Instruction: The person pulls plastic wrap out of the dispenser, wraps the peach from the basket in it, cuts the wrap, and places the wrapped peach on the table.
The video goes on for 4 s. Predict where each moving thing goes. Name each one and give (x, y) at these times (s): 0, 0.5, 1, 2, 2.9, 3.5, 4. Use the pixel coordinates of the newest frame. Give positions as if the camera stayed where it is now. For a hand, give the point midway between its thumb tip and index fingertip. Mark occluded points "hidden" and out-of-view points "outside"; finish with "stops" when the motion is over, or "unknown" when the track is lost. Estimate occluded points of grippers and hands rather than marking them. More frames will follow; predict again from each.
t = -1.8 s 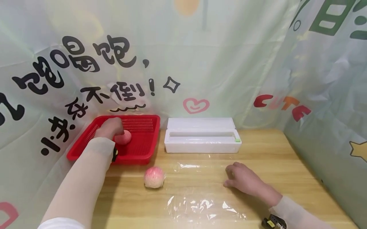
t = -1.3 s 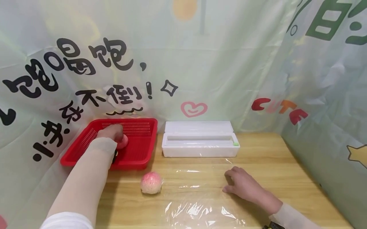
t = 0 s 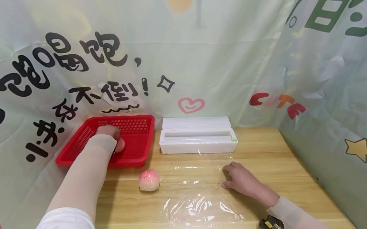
pink peach: hidden hidden (126, 127) (205, 202) stops
clear plastic wrap sheet: (198, 189) (198, 189) (198, 189) (198, 189) (202, 187) (203, 187) (203, 183)
right hand: (226, 179) (226, 180) (226, 178) (226, 178) (232, 198) (232, 216) (231, 214)

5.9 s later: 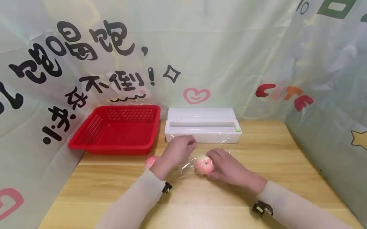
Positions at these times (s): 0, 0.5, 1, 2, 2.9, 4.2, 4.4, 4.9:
pink peach: (205, 165) (208, 159) (204, 157) (199, 150) (201, 145) (204, 144) stops
clear plastic wrap sheet: (201, 157) (204, 151) (210, 154) (197, 149) (196, 145) (202, 146) (202, 147) (203, 149)
right hand: (211, 167) (208, 159) (223, 146) (207, 151) (207, 145) (207, 147) (208, 147) (211, 147)

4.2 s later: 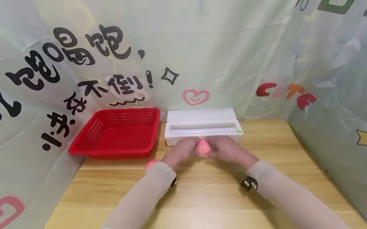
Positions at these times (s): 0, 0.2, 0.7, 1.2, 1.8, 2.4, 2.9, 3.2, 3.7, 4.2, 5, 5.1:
clear plastic wrap sheet: (202, 148) (205, 148) (205, 151) (223, 150) stops
left hand: (204, 148) (204, 151) (203, 150) (195, 135) (187, 137) (231, 130) (243, 135) (243, 134) (239, 132) (236, 130) (231, 134) (232, 134)
right hand: (207, 149) (209, 149) (211, 149) (237, 129) (240, 133) stops

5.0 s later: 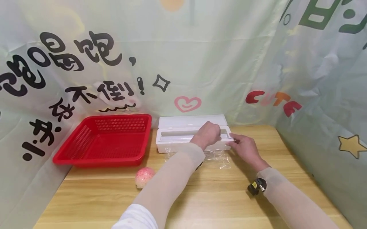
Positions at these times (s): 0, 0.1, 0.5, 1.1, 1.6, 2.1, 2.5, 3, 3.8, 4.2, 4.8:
left hand: (222, 139) (222, 140) (219, 140) (212, 140) (207, 140) (206, 141) (203, 140) (200, 141) (193, 141) (189, 141) (184, 141)

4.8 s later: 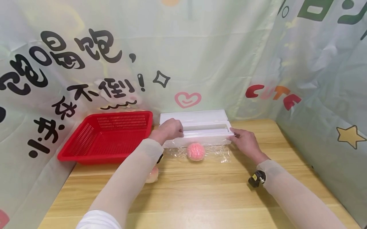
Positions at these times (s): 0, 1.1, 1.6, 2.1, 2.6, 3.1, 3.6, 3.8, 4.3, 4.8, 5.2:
pink peach: (196, 152) (196, 152) (196, 152) (196, 152) (199, 152) (196, 158) (199, 166) (201, 167) stops
clear plastic wrap sheet: (201, 152) (201, 152) (201, 152) (201, 152) (204, 154) (203, 157) (200, 166) (200, 168) (196, 168) stops
left hand: (185, 137) (171, 139) (167, 138) (165, 136) (199, 152) (203, 159) (204, 162) (204, 164) (200, 157) (179, 163) (175, 159)
right hand: (233, 133) (233, 133) (233, 133) (233, 133) (232, 133) (235, 132) (229, 136) (216, 147) (203, 164) stops

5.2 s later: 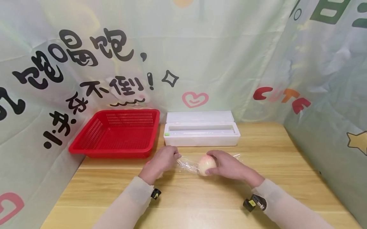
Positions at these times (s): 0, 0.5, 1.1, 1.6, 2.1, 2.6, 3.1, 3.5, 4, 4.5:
pink peach: (207, 165) (207, 158) (207, 149) (204, 148) (196, 145) (188, 145) (187, 147) (190, 147) (192, 144) (201, 139)
clear plastic wrap sheet: (203, 164) (203, 158) (208, 146) (207, 145) (205, 143) (205, 141) (203, 145) (202, 147) (203, 140) (209, 135)
left hand: (181, 158) (182, 135) (205, 136) (200, 134) (201, 147) (193, 147) (191, 152) (192, 154) (195, 146) (204, 140)
right hand: (210, 165) (212, 160) (212, 151) (209, 151) (214, 146) (233, 133) (234, 141) (226, 141) (230, 132) (212, 138)

